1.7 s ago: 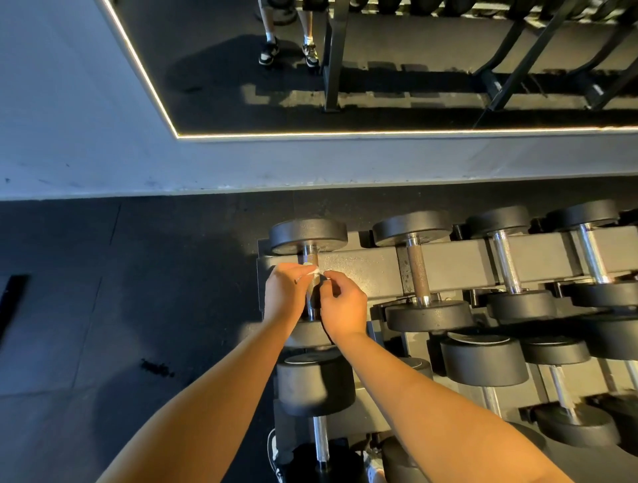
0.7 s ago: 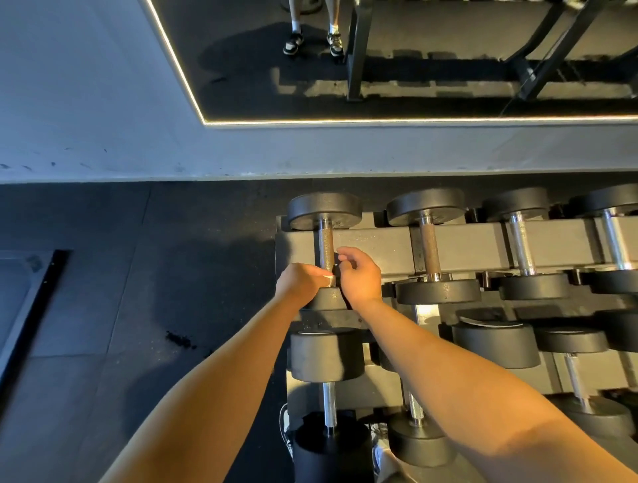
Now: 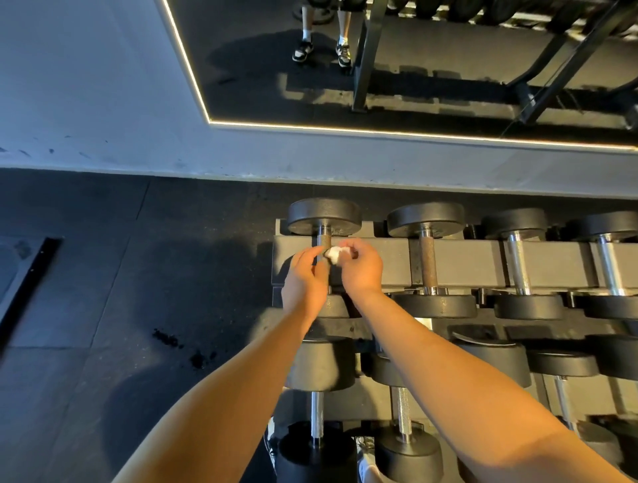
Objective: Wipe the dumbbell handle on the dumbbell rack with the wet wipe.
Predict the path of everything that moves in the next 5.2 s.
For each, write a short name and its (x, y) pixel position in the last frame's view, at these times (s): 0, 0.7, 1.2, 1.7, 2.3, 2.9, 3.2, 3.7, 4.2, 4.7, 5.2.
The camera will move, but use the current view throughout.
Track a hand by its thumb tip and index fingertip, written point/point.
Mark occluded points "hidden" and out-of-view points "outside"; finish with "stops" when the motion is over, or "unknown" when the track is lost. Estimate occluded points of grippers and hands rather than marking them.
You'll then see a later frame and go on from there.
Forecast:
white wet wipe: (336, 254) (322, 259) (328, 281) (327, 286) (325, 284) (337, 317) (334, 379) (331, 451) (331, 421) (358, 301) (339, 303)
left hand: (321, 258)/(322, 245) (311, 256)/(320, 255) (309, 260)/(317, 259) (307, 263)/(317, 272) (307, 262)/(316, 264) (319, 314)/(331, 306) (327, 382)/(333, 374) (316, 447)/(318, 436) (323, 432)/(327, 416) (323, 326)/(321, 296) (332, 317)/(334, 291)
right hand: (344, 253)/(338, 245) (325, 259)/(324, 259) (335, 280)/(329, 269) (329, 288)/(328, 282) (331, 287)/(327, 278) (342, 320)/(339, 309) (342, 379)/(337, 369) (339, 453)/(341, 443) (332, 433)/(333, 412) (367, 310)/(370, 294) (348, 305)/(344, 287)

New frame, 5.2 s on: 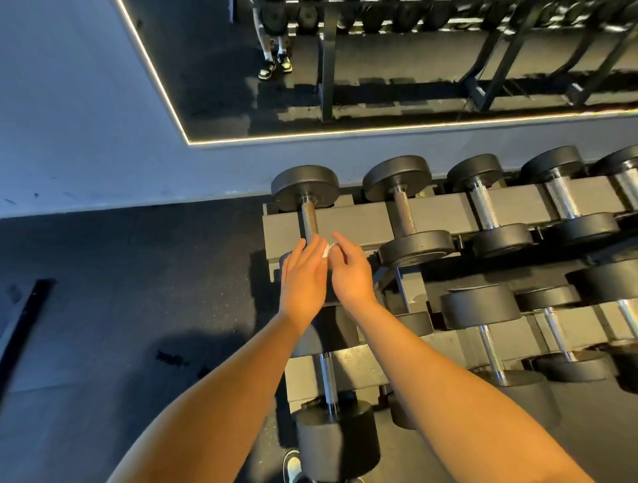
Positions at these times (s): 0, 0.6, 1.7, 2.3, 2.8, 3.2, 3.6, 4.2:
white wet wipe: (328, 249) (310, 259) (338, 247) (350, 268) (348, 343) (332, 396) (325, 382) (326, 374)
left hand: (324, 263)/(322, 243) (305, 264)/(302, 244) (330, 269)/(325, 243) (335, 274)/(332, 254) (340, 342)/(349, 348) (325, 386)/(330, 386) (320, 385)/(319, 377) (322, 379)/(328, 380)
right hand: (335, 248)/(331, 235) (332, 263)/(328, 248) (338, 247)/(332, 238) (349, 270)/(343, 260) (352, 341)/(345, 329) (342, 391)/(331, 386) (338, 387)/(329, 384) (334, 381)/(329, 379)

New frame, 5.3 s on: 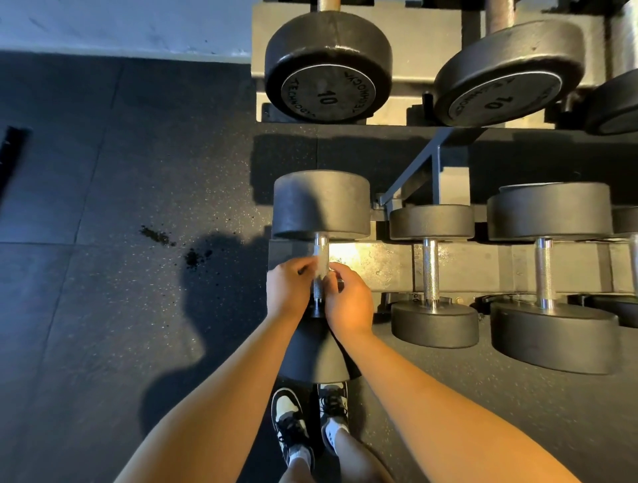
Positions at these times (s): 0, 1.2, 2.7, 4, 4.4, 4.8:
white wet wipe: (320, 265) (325, 289) (319, 261) (325, 272) (329, 277) (327, 284)
left hand: (313, 262)/(318, 258) (321, 287)/(317, 290) (304, 270)/(317, 274) (307, 269)/(317, 267) (293, 283)/(312, 288) (298, 291)/(314, 293)
right hand: (333, 275)/(325, 270) (331, 291)/(327, 281) (326, 270)/(322, 266) (340, 284)/(329, 268) (341, 293)/(328, 285) (332, 296)/(327, 290)

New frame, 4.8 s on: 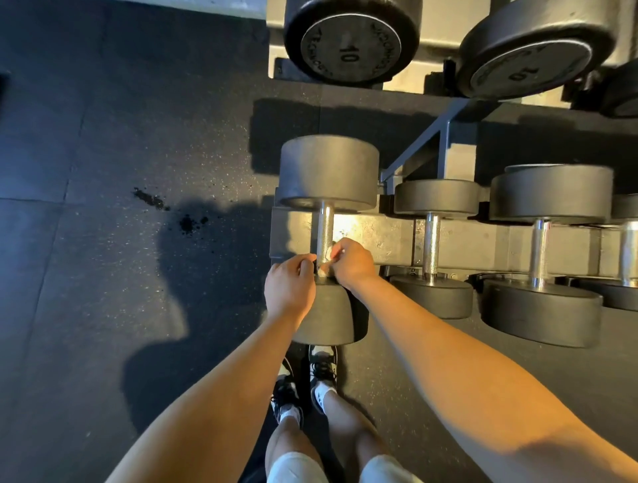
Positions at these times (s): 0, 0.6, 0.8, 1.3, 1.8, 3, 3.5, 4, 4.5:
white wet wipe: (330, 253) (322, 243) (319, 228) (317, 220) (315, 212) (324, 260) (330, 242) (327, 212) (327, 225)
left hand: (303, 258)/(318, 260) (319, 233)/(320, 222) (308, 220)/(312, 216) (307, 227)/(319, 233) (312, 220)/(325, 221) (314, 260)/(329, 260) (323, 252)/(322, 236) (313, 241)/(317, 231) (312, 242)/(317, 234)
right hand: (334, 265)/(330, 258) (328, 239)/(323, 236) (337, 235)/(329, 228) (337, 239)/(330, 231) (339, 239)/(331, 231) (342, 265)/(335, 258) (333, 244)/(331, 235) (324, 220)/(329, 225) (328, 241)/(325, 226)

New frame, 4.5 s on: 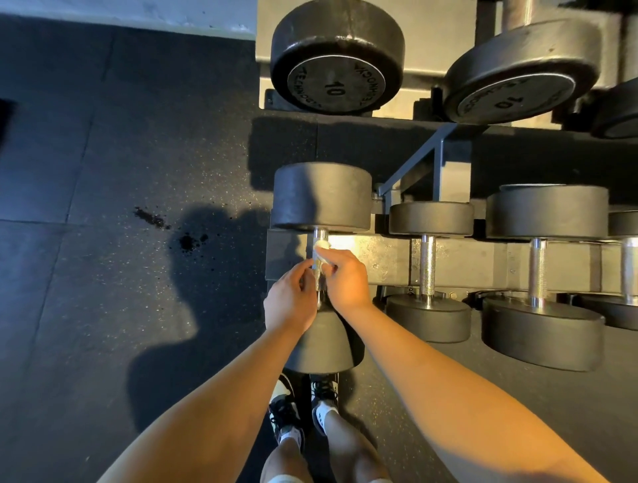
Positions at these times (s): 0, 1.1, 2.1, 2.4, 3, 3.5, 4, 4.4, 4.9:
white wet wipe: (321, 249) (329, 268) (307, 235) (312, 260) (317, 270) (323, 276) (323, 237) (323, 236) (329, 265)
left hand: (306, 268)/(311, 258) (303, 275)/(314, 271) (306, 241)/(309, 236) (311, 257)/(311, 252) (312, 272)/(311, 270) (313, 277)/(316, 267) (309, 269)/(315, 274) (307, 270)/(309, 264) (305, 270)/(313, 264)
right hand: (323, 265)/(319, 250) (326, 278)/(326, 267) (330, 272)/(327, 252) (333, 272)/(326, 264) (327, 271)/(321, 263) (325, 278)/(322, 269) (327, 250)/(325, 240) (326, 249)/(323, 239) (327, 271)/(325, 264)

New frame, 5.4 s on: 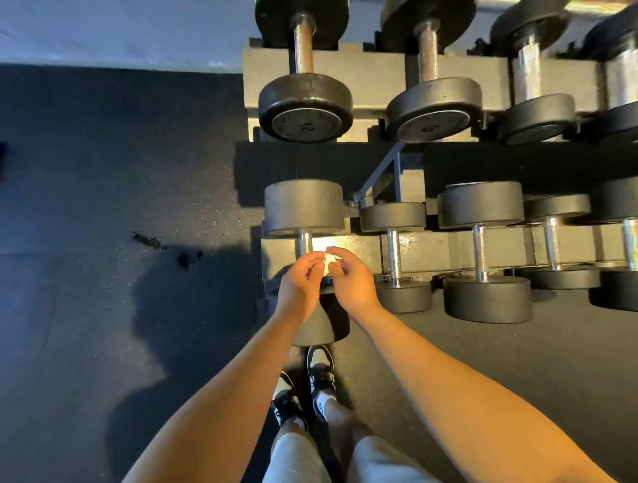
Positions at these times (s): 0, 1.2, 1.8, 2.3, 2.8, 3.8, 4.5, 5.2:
white wet wipe: (330, 261) (466, 42) (429, 33) (437, 26) (437, 30) (434, 30) (440, 59) (437, 80)
left hand: (321, 261)/(323, 252) (471, 49)/(468, 39) (433, 40)/(427, 33) (438, 33)/(435, 29) (432, 36)/(435, 29) (432, 29)/(433, 28) (436, 60)/(442, 62) (436, 87)/(439, 84)
right hand: (333, 264)/(326, 250) (489, 46)/(469, 48) (454, 42)/(439, 39) (455, 47)/(444, 42) (459, 48)/(442, 43) (453, 51)/(443, 46) (450, 55)/(440, 49) (452, 61)/(439, 52)

